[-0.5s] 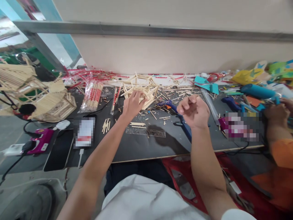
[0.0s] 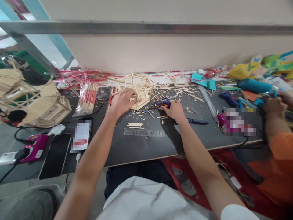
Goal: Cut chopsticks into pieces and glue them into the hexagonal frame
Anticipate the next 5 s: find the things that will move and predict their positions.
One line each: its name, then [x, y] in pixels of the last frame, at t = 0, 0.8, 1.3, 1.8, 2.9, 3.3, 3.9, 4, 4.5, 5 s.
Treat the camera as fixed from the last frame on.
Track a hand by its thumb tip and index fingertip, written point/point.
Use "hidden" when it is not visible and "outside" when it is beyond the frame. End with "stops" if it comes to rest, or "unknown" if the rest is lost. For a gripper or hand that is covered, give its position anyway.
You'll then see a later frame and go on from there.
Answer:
blue hot glue gun: [164, 103] [162, 73] [156, 77] [154, 78] [155, 79] [156, 80] [156, 82] [156, 82] [165, 97] [165, 104]
left hand: [138, 100]/[136, 97] [136, 98]/[133, 96] [135, 97]/[133, 94] [135, 97]/[133, 96] [135, 97]/[133, 95] [135, 97]/[133, 95] [135, 97]/[133, 95] [135, 97]/[133, 95] [130, 106]/[126, 107] [134, 124]/[133, 127]
right hand: [163, 106]/[169, 104] [161, 83]/[163, 78] [156, 84]/[156, 78] [156, 85]/[155, 80] [156, 87]/[156, 83] [158, 87]/[157, 84] [159, 90]/[159, 87] [159, 90]/[160, 87] [164, 103]/[169, 103] [171, 99]/[173, 100]

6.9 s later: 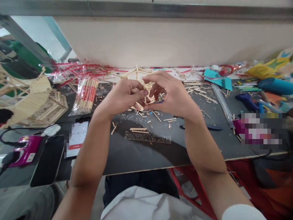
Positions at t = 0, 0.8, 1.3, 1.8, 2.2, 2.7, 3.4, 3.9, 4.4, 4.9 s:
left hand: [148, 92]/[147, 99] [132, 87]/[132, 90] [137, 91]/[138, 91] [138, 92]/[140, 90] [138, 92]/[141, 90] [139, 93]/[141, 90] [140, 93]/[141, 91] [142, 97]/[142, 93] [138, 96]/[137, 93] [140, 100]/[138, 94]
right hand: [143, 109]/[139, 83] [144, 107]/[142, 86] [143, 106]/[139, 88] [144, 107]/[138, 89] [144, 106]/[138, 89] [145, 107]/[139, 89] [146, 108]/[139, 91] [145, 108]/[141, 92] [145, 107]/[141, 91] [144, 106]/[141, 87]

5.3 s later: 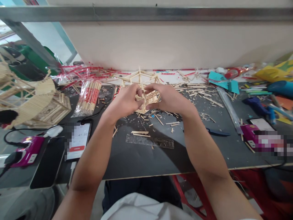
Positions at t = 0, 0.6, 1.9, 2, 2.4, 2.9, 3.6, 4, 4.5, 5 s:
blue hot glue gun: hidden hidden [203, 135] [203, 135] [203, 135] [203, 135] [203, 135] [203, 135] [180, 115] [180, 111]
cut chopstick piece: [144, 98] [145, 98] [144, 100] [144, 99] [144, 98] [144, 95] [124, 95] stops
left hand: [141, 102]/[140, 97] [142, 112]/[133, 107] [144, 116]/[144, 93] [145, 115]/[144, 93] [141, 123]/[142, 117] [138, 115]/[142, 106] [128, 105]/[127, 104] [137, 118]/[137, 120] [136, 119]/[141, 120] [120, 79]/[122, 79]
right hand: [146, 109]/[143, 91] [149, 110]/[143, 90] [146, 107]/[142, 93] [146, 107]/[142, 94] [157, 107]/[157, 106] [165, 84]/[164, 89] [147, 110]/[152, 109] [178, 105]/[177, 106] [170, 111]/[178, 108] [175, 107]/[177, 102]

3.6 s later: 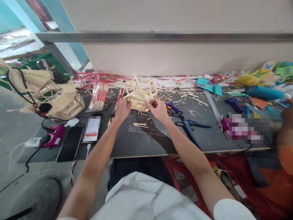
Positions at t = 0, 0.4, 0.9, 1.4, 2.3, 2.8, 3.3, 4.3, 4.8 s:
blue hot glue gun: [173, 107] [173, 107] [168, 106] [167, 103] [159, 96] stops
left hand: [131, 103]/[131, 102] [138, 113]/[138, 114] [137, 114]/[141, 114] [127, 82]/[128, 82] [130, 83]/[131, 86] [130, 84]/[131, 85] [130, 84]/[132, 86] [130, 84]/[128, 84] [137, 111]/[139, 112]
right hand: [146, 104]/[149, 105] [170, 102]/[170, 103] [165, 108]/[171, 106] [168, 104]/[170, 101] [136, 86]/[134, 87] unknown

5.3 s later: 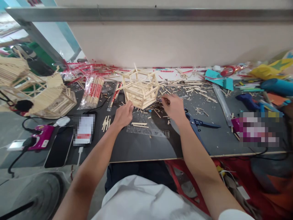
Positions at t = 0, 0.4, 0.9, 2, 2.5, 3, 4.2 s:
blue hot glue gun: [168, 98] [171, 102] [183, 90] [163, 75] [160, 77] stops
left hand: [133, 105]/[133, 109] [134, 108]/[136, 110] [135, 109]/[138, 107] [140, 110]/[139, 110] stops
right hand: [162, 99]/[160, 99] [168, 103]/[175, 105] [178, 96]/[182, 95] [162, 83]/[164, 78] [161, 83]/[163, 78] [160, 84]/[162, 80] [160, 80]/[165, 79]

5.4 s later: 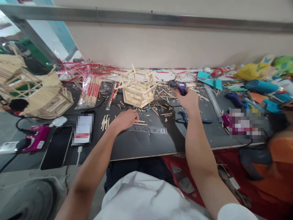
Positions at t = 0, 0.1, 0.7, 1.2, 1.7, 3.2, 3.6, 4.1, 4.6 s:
blue hot glue gun: [179, 87] [181, 92] [172, 96] hidden hidden hidden hidden hidden hidden
cut chopstick piece: [140, 122] [140, 121] [143, 102] [145, 91] [143, 94] stops
left hand: [137, 119]/[137, 122] [137, 119]/[137, 121] [145, 100]/[145, 99] [146, 89]/[147, 92] [139, 86]/[139, 87] [141, 90]/[142, 89] stops
right hand: [174, 92]/[179, 96] [176, 96]/[180, 101] [158, 98]/[157, 81] [144, 103]/[141, 81] [145, 104]/[140, 87] stops

